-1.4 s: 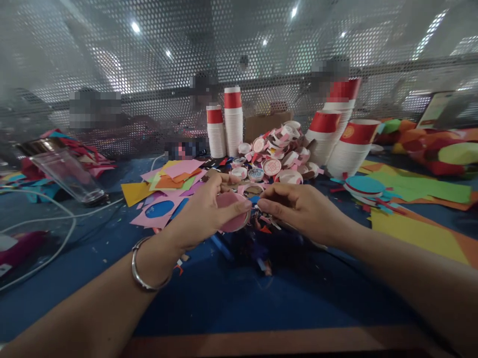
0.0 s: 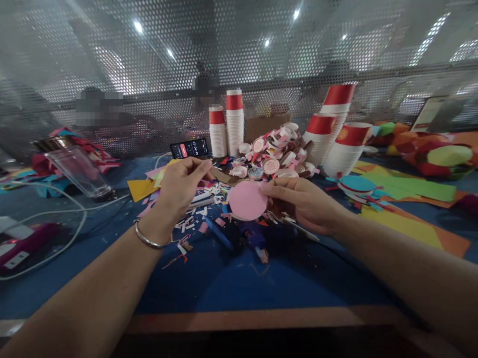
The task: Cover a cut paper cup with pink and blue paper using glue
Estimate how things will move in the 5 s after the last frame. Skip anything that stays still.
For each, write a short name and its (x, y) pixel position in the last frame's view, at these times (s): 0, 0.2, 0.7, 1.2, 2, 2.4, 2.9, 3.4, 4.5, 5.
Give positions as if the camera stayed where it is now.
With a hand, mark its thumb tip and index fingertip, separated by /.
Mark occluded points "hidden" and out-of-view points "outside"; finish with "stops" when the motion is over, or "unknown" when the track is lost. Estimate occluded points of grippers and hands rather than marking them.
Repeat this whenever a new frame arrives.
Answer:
pink paper-covered round cup piece with blue tab: (247, 200) (254, 189) (258, 181) (251, 181) (208, 180) (193, 187) (191, 195) (201, 239) (197, 242) (197, 242)
dark blue glue gun: (263, 235) (263, 235) (263, 235) (263, 235) (262, 236) (269, 235) (299, 222) hidden (292, 220) (292, 220)
pink paper sheet with a circular cutout: (151, 204) (151, 204) (151, 204) (151, 204) hidden hidden hidden hidden (160, 207) (158, 208)
left hand: (214, 161)/(213, 170) (205, 166)/(205, 167) (216, 171)/(203, 148) (247, 181)/(244, 181) (199, 180)/(195, 179) (192, 176)/(194, 173) (193, 186)/(196, 179) (198, 232)/(211, 214) (168, 209)/(166, 190) (158, 203)/(163, 189)
right hand: (259, 188)/(267, 201) (266, 179)/(273, 191) (272, 172)/(277, 185) (265, 175)/(272, 191) (273, 246)/(267, 233) (278, 239)/(269, 228) (314, 223)/(306, 213) unknown

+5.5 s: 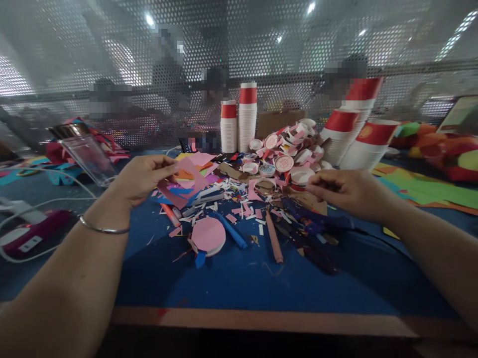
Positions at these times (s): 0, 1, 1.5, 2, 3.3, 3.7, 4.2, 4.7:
pink paper sheet with a circular cutout: (181, 181) (221, 182) (221, 186) (220, 185) (224, 189) (227, 189) stops
dark-handled scissors: (314, 255) (314, 255) (314, 255) (306, 246) (308, 248) (306, 244) (314, 227) (272, 174)
left hand: (183, 168)/(180, 169) (214, 169)/(213, 172) (220, 174)/(215, 174) (219, 173)/(215, 174) (227, 175)/(218, 176) (228, 175)/(225, 182) (222, 173)/(224, 177) (217, 170)/(218, 172)
right hand: (306, 187)/(310, 194) (315, 210)/(310, 210) (327, 216)/(316, 216) (316, 260)/(310, 264) (327, 261)/(322, 266) (331, 258)/(315, 256) (324, 226)/(319, 227) (268, 177)/(282, 195)

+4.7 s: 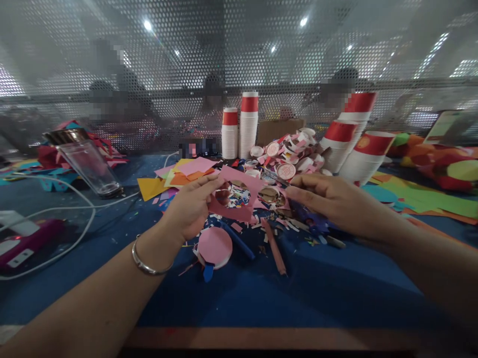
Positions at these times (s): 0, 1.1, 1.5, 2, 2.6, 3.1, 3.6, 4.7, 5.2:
pink paper sheet with a circular cutout: (236, 195) (257, 198) (259, 198) (245, 181) (236, 182) (244, 187) (243, 184) (247, 187) (247, 187)
dark-handled scissors: (282, 184) (268, 205) (265, 209) (267, 207) (272, 203) (272, 204) (272, 203) stops
left hand: (225, 179)/(227, 181) (244, 188)/(250, 190) (253, 191)/(255, 193) (232, 179)/(228, 182) (226, 178)/(221, 179) (235, 184)/(227, 184) (232, 181)/(227, 183) (240, 188)/(235, 182) (239, 187)/(240, 180)
right hand: (279, 187)/(292, 205) (257, 213)/(270, 222) (256, 218)/(268, 226) (260, 216)/(284, 224) (270, 213)/(287, 226) (269, 212)/(287, 226) (270, 209)/(292, 225) (274, 203)/(300, 220) (275, 202)/(300, 219)

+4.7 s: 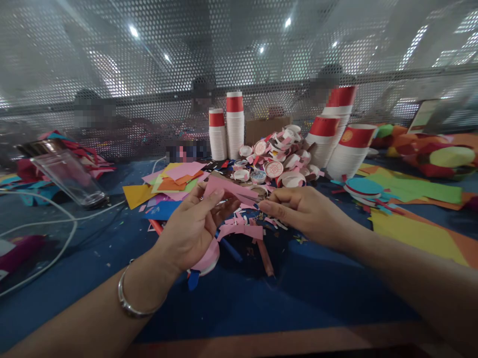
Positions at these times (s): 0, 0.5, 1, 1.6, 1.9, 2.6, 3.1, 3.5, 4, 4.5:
pink paper sheet with a circular cutout: (230, 190) (230, 190) (230, 190) (231, 190) (231, 191) (232, 194) (230, 195) (230, 197) (232, 200) (233, 201)
left hand: (223, 192)/(216, 186) (222, 190)/(222, 184) (222, 191)/(217, 185) (222, 193)/(215, 188) (223, 192)/(216, 189) (229, 195)/(234, 193) (231, 196)/(232, 193) (232, 197)/(234, 196) (235, 199)/(238, 199) (237, 201)/(239, 200)
right hand: (255, 206)/(284, 220) (257, 204)/(284, 219) (256, 204)/(282, 220) (255, 204)/(282, 220) (256, 203)/(283, 220) (254, 205)/(281, 222) (254, 206)/(280, 223) (253, 208)/(281, 224) (253, 208)/(270, 225) (253, 209)/(269, 225)

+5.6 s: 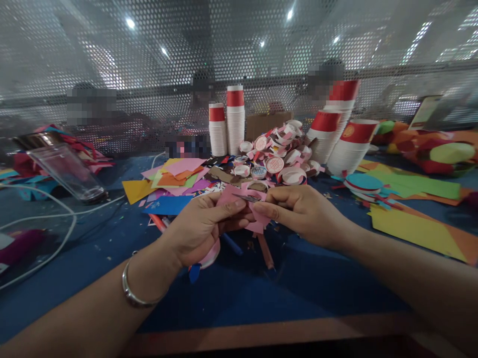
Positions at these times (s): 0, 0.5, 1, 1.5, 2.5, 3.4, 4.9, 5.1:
pink paper sheet with a circular cutout: (240, 202) (243, 194) (244, 197) (244, 197) (195, 188) (251, 169) (247, 193) (254, 195)
dark-handled scissors: (255, 199) (257, 198) (256, 199) (255, 199) (260, 194) (280, 166) (270, 183) (275, 183)
left hand: (244, 202)/(249, 201) (239, 197)/(243, 199) (240, 199)/(242, 201) (242, 198)/(246, 202) (212, 190)/(213, 188) (253, 185)/(252, 187) (258, 197)/(255, 198) (269, 208)/(262, 212)
right hand: (251, 205)/(274, 222) (255, 203)/(280, 219) (253, 205)/(274, 221) (254, 204)/(282, 219) (257, 198)/(280, 214) (278, 174)/(298, 189) (257, 198)/(266, 201) (259, 197)/(268, 198)

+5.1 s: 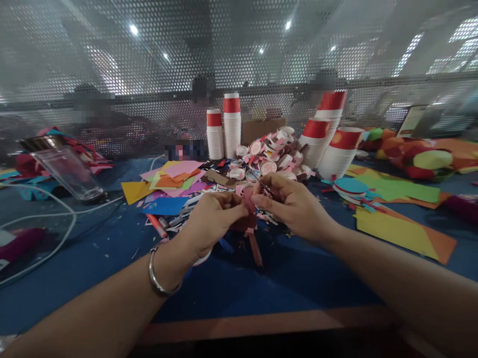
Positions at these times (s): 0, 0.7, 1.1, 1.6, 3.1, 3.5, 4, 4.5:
pink paper sheet with a circular cutout: (245, 197) (246, 196) (247, 197) (245, 195) (235, 187) stops
dark-handled scissors: (263, 186) (262, 183) (262, 183) (264, 186) (253, 194) stops
left hand: (258, 209)/(252, 212) (263, 216)/(257, 220) (255, 220)/(253, 225) (249, 199)/(240, 201) (231, 185)/(230, 190) (235, 188)/(233, 192) stops
right hand: (248, 198)/(258, 199) (247, 201)/(256, 198) (247, 197)/(252, 195) (249, 200)/(253, 197) (252, 197)/(261, 211) (252, 199)/(266, 215) stops

